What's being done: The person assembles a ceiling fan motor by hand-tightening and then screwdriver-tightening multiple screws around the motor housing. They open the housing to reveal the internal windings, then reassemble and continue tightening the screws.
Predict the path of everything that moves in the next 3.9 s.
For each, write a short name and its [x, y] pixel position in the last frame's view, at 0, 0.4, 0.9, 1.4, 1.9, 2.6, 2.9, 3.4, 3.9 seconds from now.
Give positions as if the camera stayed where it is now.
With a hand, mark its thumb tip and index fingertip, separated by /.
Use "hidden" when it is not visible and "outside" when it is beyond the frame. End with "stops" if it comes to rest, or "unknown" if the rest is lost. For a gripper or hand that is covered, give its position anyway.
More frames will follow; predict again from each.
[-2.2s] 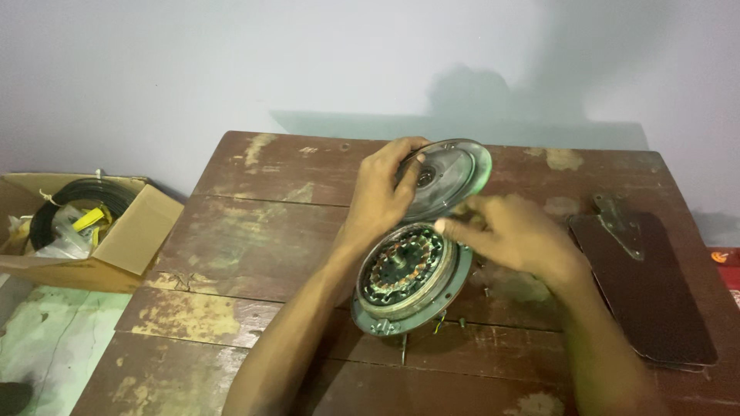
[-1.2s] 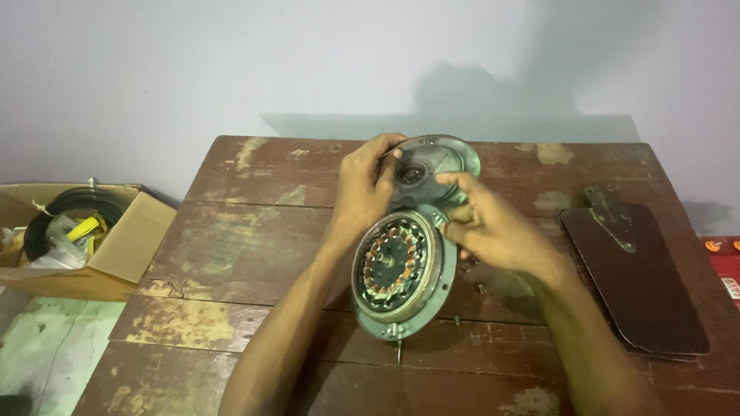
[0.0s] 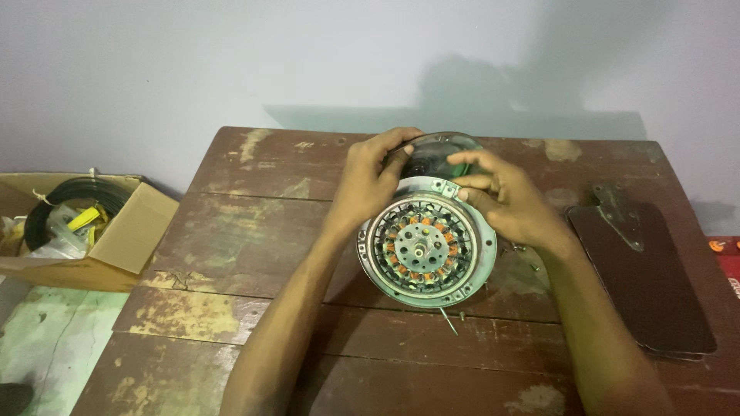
round metal motor cover: [435, 165] [435, 158] [432, 154] [429, 154] stops
silver rotor ring: [421, 246] [421, 246] [419, 244] [424, 247] [428, 249] [430, 254] [430, 265] [438, 288] [458, 251]
left hand: [410, 149]/[425, 135] [409, 150]/[424, 126] [415, 169]/[421, 118] [426, 192]/[430, 168] [423, 190]/[412, 181] stops
right hand: [463, 194]/[451, 164] [461, 198]/[448, 187] [441, 224]/[433, 190] [455, 219]/[444, 192] [452, 219]/[446, 189] [455, 234]/[456, 199] [445, 256]/[429, 230] [450, 283]/[431, 281] [526, 282]/[498, 259]

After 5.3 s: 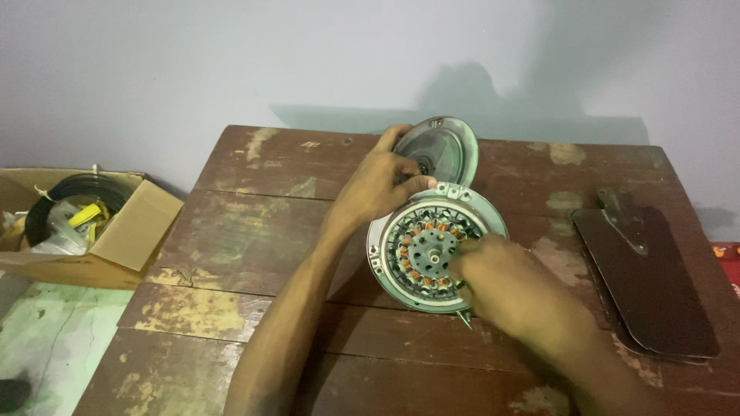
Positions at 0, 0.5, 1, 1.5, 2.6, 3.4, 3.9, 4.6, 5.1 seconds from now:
motor housing with copper windings and shaft: [436, 248] [437, 248] [434, 248] [435, 248] [440, 244] [445, 232] [447, 233] [474, 239] [478, 224]
round metal motor cover: [434, 156] [435, 154] [435, 155] [439, 157] [442, 169] [439, 163] [430, 163] [407, 191] [404, 202]
silver rotor ring: [435, 251] [436, 251] [435, 250] [435, 250] [438, 249] [445, 238] [445, 239] [466, 243] [471, 228]
left hand: [433, 186]/[420, 185] [433, 215]/[420, 190] [426, 226]/[419, 192] [429, 224]/[421, 193] [424, 217]/[421, 186] [424, 221]/[428, 173] [415, 166]/[433, 128] [391, 155]/[397, 127] [401, 163]/[401, 137]
right hand: [465, 293]/[456, 278] [462, 244]/[452, 195] [478, 287]/[480, 182] [472, 281]/[470, 208] [474, 271]/[467, 193] [484, 251]/[475, 179] [472, 240]/[479, 193] [476, 228]/[485, 171] [482, 205]/[489, 185]

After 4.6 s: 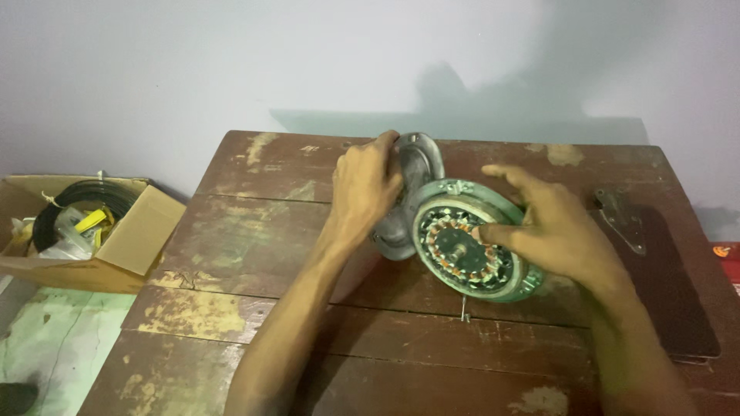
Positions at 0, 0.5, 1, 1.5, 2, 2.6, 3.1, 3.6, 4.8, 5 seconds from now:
motor housing with copper windings and shaft: [474, 242] [478, 227] [463, 205] [480, 206] [479, 232] [489, 208] [499, 206] [475, 215] [433, 186] [432, 185]
round metal motor cover: [407, 194] [404, 205] [420, 219] [452, 211] [442, 210] [459, 204] [466, 210] [452, 212] [419, 177] [417, 175]
silver rotor ring: [466, 246] [471, 230] [456, 209] [474, 212] [472, 231] [488, 211] [492, 207] hidden hidden hidden
left hand: [391, 159]/[396, 131] [401, 166]/[401, 140] [416, 172]/[405, 151] [470, 188]/[438, 136] [456, 184]/[431, 133] [481, 234]/[440, 135] [489, 244]/[460, 139] [486, 253]/[466, 141] [422, 166]/[432, 133] [422, 159]/[432, 130]
right hand: [476, 231]/[485, 174] [482, 208]/[489, 187] [472, 195]/[486, 175] [479, 198]/[488, 175] [480, 214]/[468, 206] [489, 170]/[482, 170] [536, 151]/[511, 136] [562, 166]/[502, 128] [464, 167]/[471, 152] [461, 186]/[465, 201]

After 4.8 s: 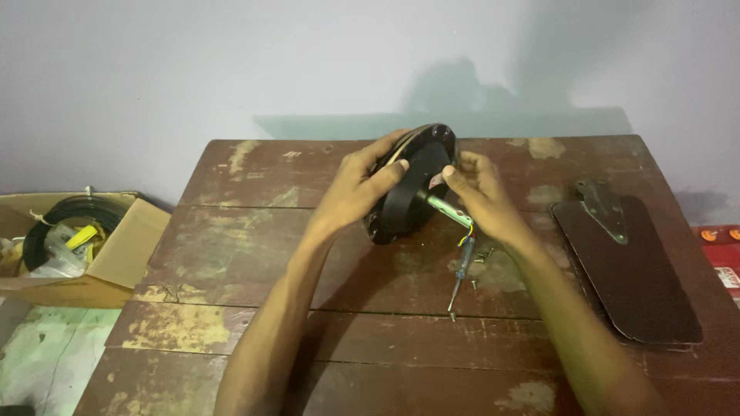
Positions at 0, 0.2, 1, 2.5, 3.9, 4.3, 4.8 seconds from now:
motor housing with copper windings and shaft: [416, 185] [414, 184] [405, 214] [410, 226] [408, 233] [412, 233] [411, 248]
round metal motor cover: [401, 177] [399, 175] [405, 219] [410, 232] [408, 239] [412, 239] [411, 253]
left hand: [402, 166]/[412, 132] [402, 159]/[412, 130] [371, 170]/[380, 176] [378, 179]/[381, 180] [383, 179]/[377, 180] [392, 180]/[385, 184] [399, 192]/[382, 206]
right hand: [446, 165]/[455, 150] [445, 184]/[450, 198] [419, 193]/[418, 183] [462, 166]/[444, 163] [445, 191]/[462, 205] [463, 218]/[472, 222] [503, 254]/[492, 254]

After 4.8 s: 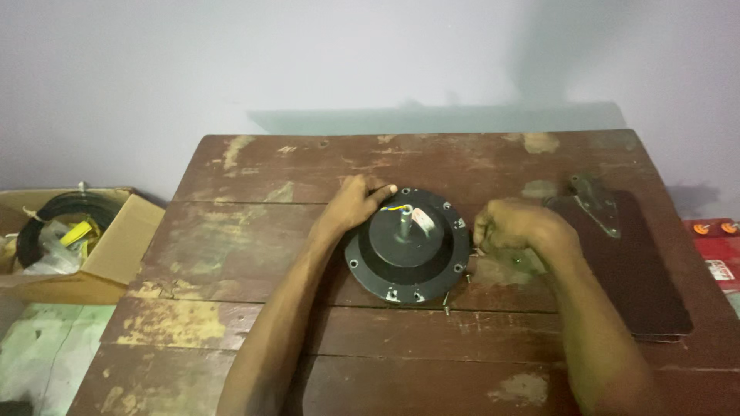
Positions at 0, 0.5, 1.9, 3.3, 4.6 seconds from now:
small silver screw: [468, 278] [468, 278] [466, 284] [465, 252] [464, 254]
left hand: [394, 187]/[377, 200] [397, 176]/[385, 169] [393, 204]/[396, 194] [398, 207]/[395, 195] [387, 190]/[386, 191]
right hand: [497, 247]/[487, 247] [504, 253]/[488, 252] [472, 281]/[481, 278] [472, 258]/[470, 253] [474, 259]/[470, 255]

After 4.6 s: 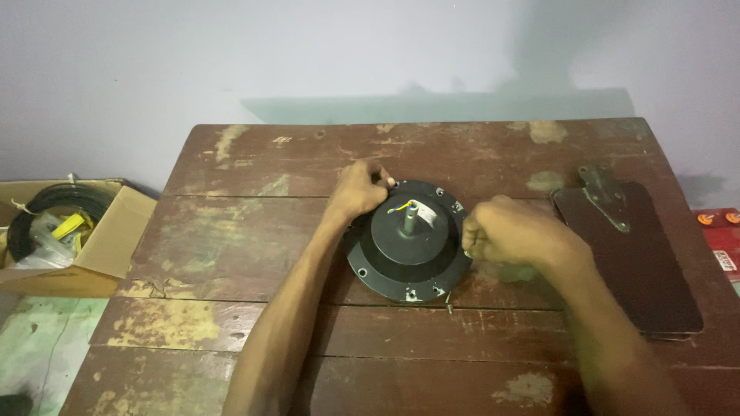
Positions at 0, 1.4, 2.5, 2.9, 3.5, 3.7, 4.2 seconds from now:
blue screwdriver with red cap: [449, 297] [449, 297] [502, 233] [498, 225] [495, 210] stops
left hand: [387, 184]/[385, 185] [385, 189]/[380, 181] [394, 133]/[395, 133] [475, 226]/[494, 191] [487, 227]/[499, 218] stops
right hand: [478, 257]/[473, 252] [502, 254]/[503, 251] [525, 221]/[525, 217] [502, 225]/[499, 209] [500, 213]/[502, 192] [498, 212]/[498, 191] [493, 213]/[499, 194]

